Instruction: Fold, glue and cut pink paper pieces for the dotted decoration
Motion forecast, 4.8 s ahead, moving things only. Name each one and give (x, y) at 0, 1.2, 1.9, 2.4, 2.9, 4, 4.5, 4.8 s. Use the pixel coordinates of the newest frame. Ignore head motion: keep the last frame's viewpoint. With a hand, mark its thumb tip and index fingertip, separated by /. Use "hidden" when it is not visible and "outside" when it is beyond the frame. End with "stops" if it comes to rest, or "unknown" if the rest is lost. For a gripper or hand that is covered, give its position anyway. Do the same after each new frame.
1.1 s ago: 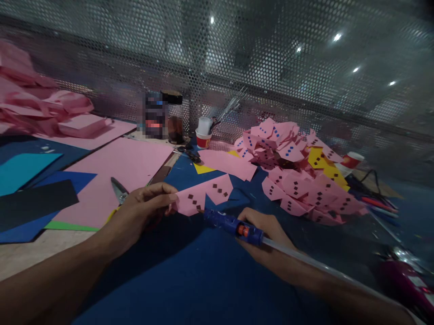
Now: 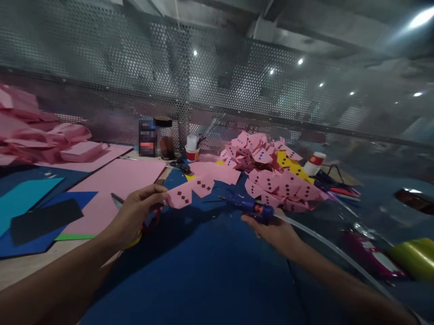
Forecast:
pink dotted paper glasses: (191, 190) (200, 204) (203, 208) (205, 217) (203, 217) (201, 237) (199, 247) (198, 242)
blue hot glue gun: (250, 208) (242, 222) (243, 223) (243, 232) (243, 232) hidden hidden hidden
left hand: (172, 194)/(169, 197) (181, 201)/(176, 204) (184, 204)/(180, 207) (186, 210)/(183, 209) (183, 208)/(182, 209) (181, 202)/(185, 209) (176, 214)/(175, 213) (171, 227)/(176, 224)
right hand: (242, 216)/(250, 222) (254, 230)/(247, 215) (257, 231)/(248, 215) (240, 220)/(232, 201) (244, 221)/(236, 209) (225, 229)/(222, 231) (226, 236)/(219, 234) (226, 235)/(218, 232)

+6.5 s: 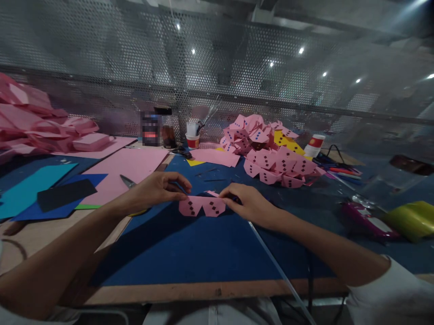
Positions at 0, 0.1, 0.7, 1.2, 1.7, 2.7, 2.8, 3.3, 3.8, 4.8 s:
pink dotted paper glasses: (202, 205) (202, 205) (204, 202) (202, 206) (201, 206) (202, 206) (202, 206) (219, 165) (289, 136) (283, 148)
left hand: (189, 197)/(189, 190) (189, 198)/(189, 191) (193, 194)/(191, 189) (191, 194)/(191, 194) (190, 191)/(190, 195) (185, 174)/(183, 181) (184, 174)/(183, 180) (177, 168)/(175, 171) unknown
right hand: (225, 199)/(219, 199) (225, 200)/(218, 198) (226, 197)/(220, 195) (224, 200)/(220, 199) (226, 196)/(220, 195) (223, 199)/(219, 200) (222, 200)/(219, 200) (245, 167)/(241, 168) (312, 135)/(306, 138) (304, 144)/(298, 146)

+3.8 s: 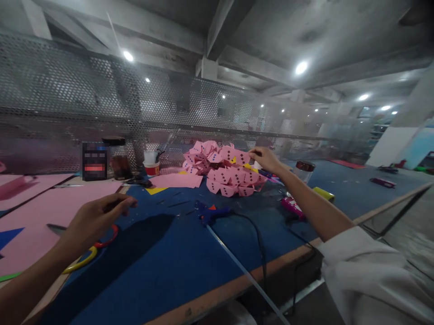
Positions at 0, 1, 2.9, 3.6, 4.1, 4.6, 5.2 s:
pink dotted paper glasses: (235, 156) (234, 165) hidden hidden hidden hidden hidden
blue hot glue gun: (212, 215) (212, 215) (200, 204) (186, 195) (181, 196) (182, 199) (182, 201)
right hand: (249, 154)/(247, 156) (247, 161)/(244, 163) (211, 210)/(208, 205) (198, 209)/(192, 207) (199, 206)/(195, 209) (231, 170)/(228, 173) (170, 176)/(172, 179)

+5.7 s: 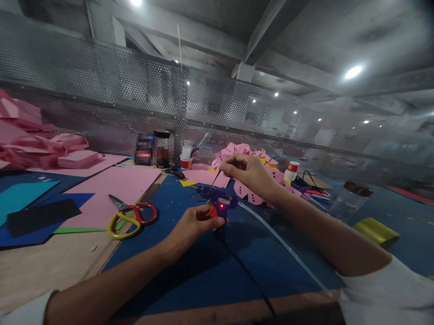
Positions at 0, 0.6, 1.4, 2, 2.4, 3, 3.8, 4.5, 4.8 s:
right hand: (219, 166)/(220, 172) (218, 167)/(217, 171) (244, 199)/(244, 200) (240, 203)/(242, 205) (239, 203)/(242, 206) (240, 203)/(242, 207) (238, 202)/(242, 209) (241, 206)/(244, 203) (242, 206)/(246, 205)

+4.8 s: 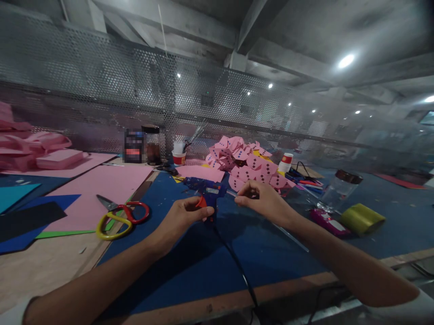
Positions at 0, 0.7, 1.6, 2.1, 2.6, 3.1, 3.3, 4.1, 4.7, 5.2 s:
blue hot glue gun: (207, 190) (209, 191) (209, 193) (209, 192) (208, 198) (209, 198) (209, 198) (210, 197) (206, 194) (216, 194)
left hand: (217, 208)/(210, 214) (218, 211)/(211, 216) (219, 213)/(215, 216) (217, 214)/(214, 216) (216, 217)/(219, 209) (218, 218)/(220, 211) (217, 219)/(220, 212) (221, 217)/(218, 217) (218, 214)/(212, 211) (224, 220)/(221, 211)
right hand: (235, 199)/(239, 198) (239, 198)/(240, 202) (240, 200)/(242, 206) (240, 200)/(242, 206) (239, 210)/(241, 210) (240, 210)/(242, 214) (240, 210)/(243, 214) (240, 207)/(241, 212) (222, 248)/(225, 231) (219, 226)/(227, 230)

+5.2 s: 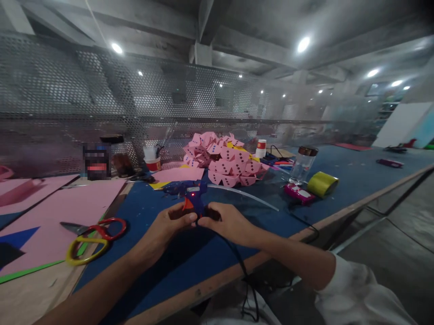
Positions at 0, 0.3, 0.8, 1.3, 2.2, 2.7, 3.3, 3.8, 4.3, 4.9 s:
blue hot glue gun: (191, 191) (224, 172) (249, 187) (268, 178) (276, 189) (274, 189) hidden hidden hidden hidden
left hand: (200, 213)/(200, 206) (202, 214)/(203, 206) (197, 209)/(198, 209) (195, 209)/(197, 209) (194, 209)/(197, 210) (197, 209)/(199, 212) (145, 224)/(148, 225) outside (46, 252)/(51, 236) (63, 248)/(61, 237)
right hand: (198, 220)/(207, 221) (230, 199)/(239, 202) (260, 205)/(264, 209) (274, 199)/(278, 196) (285, 197)/(286, 190) (288, 197)/(287, 190) (218, 211)/(217, 207) (173, 236)/(174, 235) (149, 236)/(151, 233) (83, 249)/(107, 231)

